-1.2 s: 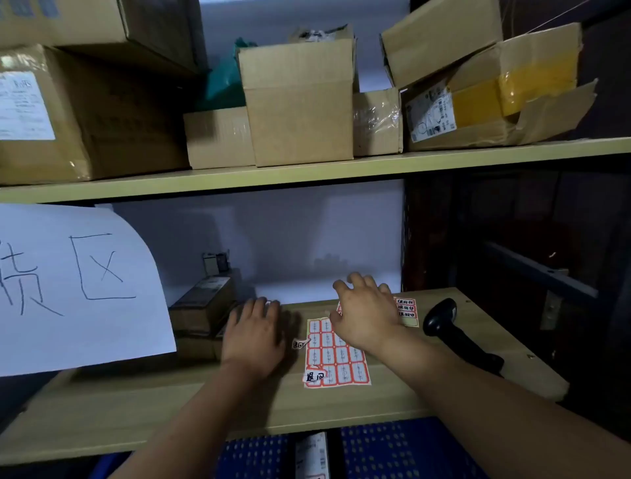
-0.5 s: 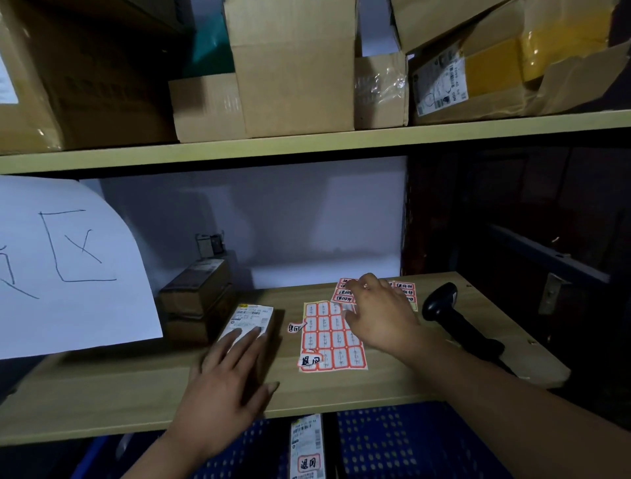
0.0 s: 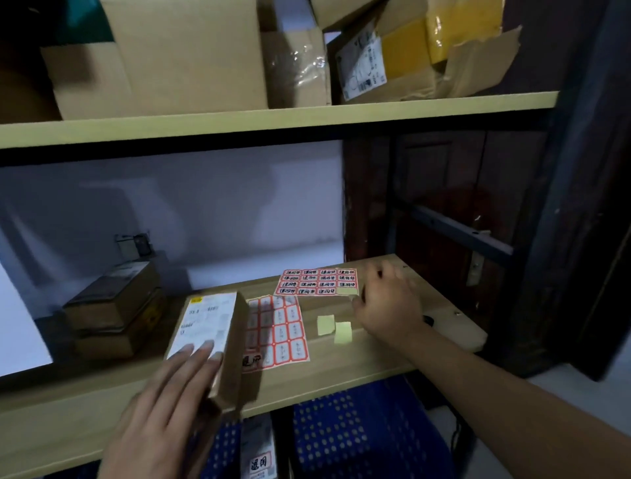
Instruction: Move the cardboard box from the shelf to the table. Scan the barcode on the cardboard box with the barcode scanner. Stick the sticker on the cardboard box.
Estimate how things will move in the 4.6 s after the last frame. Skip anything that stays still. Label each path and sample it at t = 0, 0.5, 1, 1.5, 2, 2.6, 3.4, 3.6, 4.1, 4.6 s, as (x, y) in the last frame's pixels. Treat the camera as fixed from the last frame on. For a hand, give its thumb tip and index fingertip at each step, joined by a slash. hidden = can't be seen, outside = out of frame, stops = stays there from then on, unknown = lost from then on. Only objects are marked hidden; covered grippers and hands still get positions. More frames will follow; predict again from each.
small cardboard box with white shipping label: (209, 346) (305, 258) (287, 262) (278, 263) (274, 267) (235, 289) (160, 333) (180, 335) (202, 334) (212, 320)
black handheld barcode scanner: (426, 320) (397, 274) (348, 250) (340, 257) (340, 257) (373, 293) (384, 308) stops
red-bordered sticker with black characters: (251, 359) (251, 359) (251, 359) (251, 359) (251, 359) (251, 359) (251, 359) (251, 359) (252, 299) (223, 329)
left hand: (220, 408)/(216, 356) (298, 350)/(320, 279) (291, 356)/(303, 285) (286, 353)/(293, 286) (284, 352)/(289, 288) (242, 352)/(254, 306) (180, 385)/(177, 339) (198, 391)/(201, 346) (203, 401)/(217, 350) (208, 388)/(216, 351)
right hand: (355, 298)/(367, 272) (389, 284)/(392, 292) (335, 224)/(330, 256) (328, 230)/(322, 261) (325, 234)/(322, 256) (375, 309)/(382, 284) (281, 323)/(279, 317) (240, 357)/(237, 351) (249, 301)/(247, 300) (214, 343)/(222, 306)

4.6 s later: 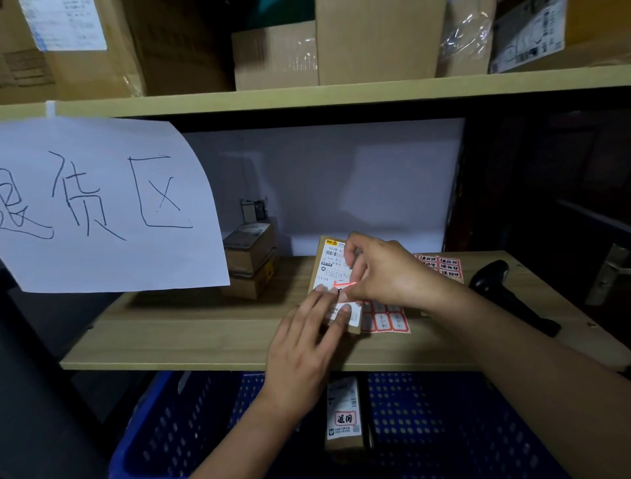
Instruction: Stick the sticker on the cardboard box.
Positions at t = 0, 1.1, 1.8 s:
small cardboard box with white shipping label: (335, 279) (350, 278) (363, 419)
left hand: (325, 337)/(339, 306) (348, 332)/(339, 290) (368, 451)/(365, 394)
right hand: (341, 298)/(350, 267) (360, 304)/(353, 285) (368, 426)/(356, 391)

